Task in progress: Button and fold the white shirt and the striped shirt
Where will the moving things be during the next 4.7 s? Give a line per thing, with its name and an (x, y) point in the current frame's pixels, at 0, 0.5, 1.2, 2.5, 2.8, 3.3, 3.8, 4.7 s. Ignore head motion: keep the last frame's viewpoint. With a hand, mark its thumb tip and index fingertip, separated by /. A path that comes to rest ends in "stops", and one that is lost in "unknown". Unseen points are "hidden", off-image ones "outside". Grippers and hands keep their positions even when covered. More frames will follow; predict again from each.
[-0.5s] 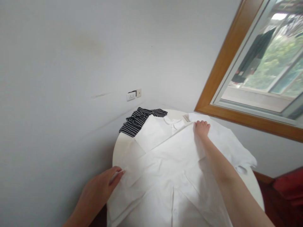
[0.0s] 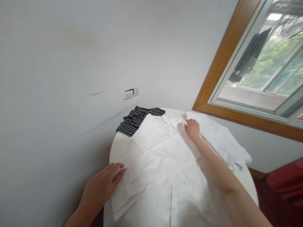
white button-up shirt: (169, 175) (170, 177) (170, 179) (170, 177) (170, 174) (169, 170) (170, 166) (170, 163)
left hand: (122, 170)/(123, 168) (122, 171)/(122, 169) (157, 177)/(165, 164) (168, 177)/(176, 164) (158, 125)/(156, 119) (152, 112)/(146, 115) (151, 111)/(147, 113) (151, 104)/(149, 106)
right hand: (187, 126)/(187, 123) (187, 132)/(193, 127) (173, 134)/(177, 130) (189, 141)/(189, 137) (191, 141)/(190, 140) (190, 141)/(189, 139) (192, 137)/(191, 135) (197, 113)/(198, 111)

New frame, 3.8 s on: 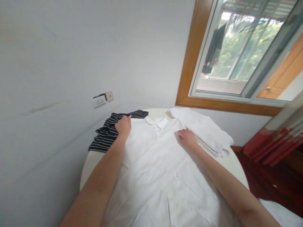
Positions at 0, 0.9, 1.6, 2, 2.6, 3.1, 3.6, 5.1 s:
white button-up shirt: (163, 173) (163, 171) (161, 167) (162, 170) (167, 183) (168, 189) (169, 187) (160, 144)
left hand: (130, 117)/(127, 120) (129, 109)/(127, 111) (136, 122)/(132, 115) (150, 158)/(154, 148) (138, 201)/(151, 192) outside outside unknown
right hand: (180, 135)/(179, 133) (181, 109)/(181, 107) (172, 122)/(169, 119) (172, 156)/(169, 145) (185, 176)/(177, 164) (227, 223)/(207, 193) outside/(219, 212) (199, 144)/(198, 143)

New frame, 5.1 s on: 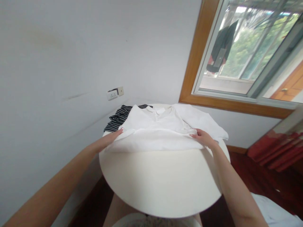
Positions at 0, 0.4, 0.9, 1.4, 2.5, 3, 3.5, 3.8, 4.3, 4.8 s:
white button-up shirt: (159, 131) (158, 132) (160, 147) (158, 125) (158, 132) stops
right hand: (191, 133)/(191, 133) (196, 129)/(197, 130) (211, 138)/(210, 137) (191, 107)/(192, 107) (163, 122)/(168, 118) (164, 121)/(169, 118) unknown

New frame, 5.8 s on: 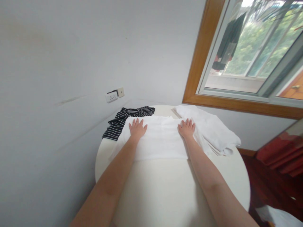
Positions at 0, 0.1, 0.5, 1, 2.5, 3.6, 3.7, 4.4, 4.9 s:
white button-up shirt: (161, 139) (161, 139) (161, 138) (162, 139) (163, 139) (163, 145) stops
right hand: (180, 125)/(183, 121) (180, 125)/(183, 121) (172, 125)/(173, 120) (165, 129)/(166, 125) (178, 150)/(177, 141) (170, 139)/(171, 132) (169, 139)/(171, 132) (170, 140)/(171, 134) (164, 155)/(165, 144)

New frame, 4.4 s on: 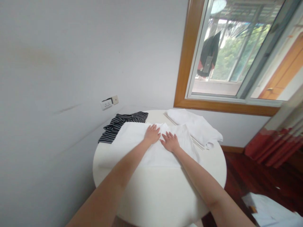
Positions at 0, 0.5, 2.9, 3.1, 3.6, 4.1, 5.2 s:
white button-up shirt: (155, 146) (154, 146) (196, 116) (206, 113) (199, 117) (197, 120) (192, 126)
black striped shirt: (116, 125) (116, 125) (116, 125) (116, 125) (116, 125) (116, 125) (123, 125)
left hand: (160, 133)/(160, 128) (148, 153)/(150, 145) (159, 109)/(161, 107) (174, 102)/(176, 100) (177, 103)/(176, 97) (191, 127)/(191, 125) (139, 133)/(135, 126)
right hand: (161, 140)/(163, 134) (156, 152)/(157, 143) (221, 113)/(221, 116) (230, 110)/(230, 112) (215, 127)/(213, 126) unknown

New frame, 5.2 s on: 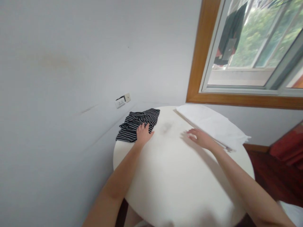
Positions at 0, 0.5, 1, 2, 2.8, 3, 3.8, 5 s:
black striped shirt: (137, 124) (136, 125) (149, 135) (153, 139) (160, 138) (160, 137) (163, 149) (177, 171)
left hand: (153, 131)/(148, 124) (149, 129)/(149, 131) (175, 140)/(176, 140) (163, 131)/(164, 131) (155, 125)/(157, 120) (152, 128)/(154, 122) (160, 149)/(157, 141) (149, 130)/(147, 127)
right hand: (189, 136)/(187, 133) (175, 136)/(174, 134) (177, 133)/(175, 128) (173, 135)/(172, 130) (193, 124)/(191, 121) (196, 124)/(198, 116) (182, 135)/(178, 131) (180, 145)/(179, 140)

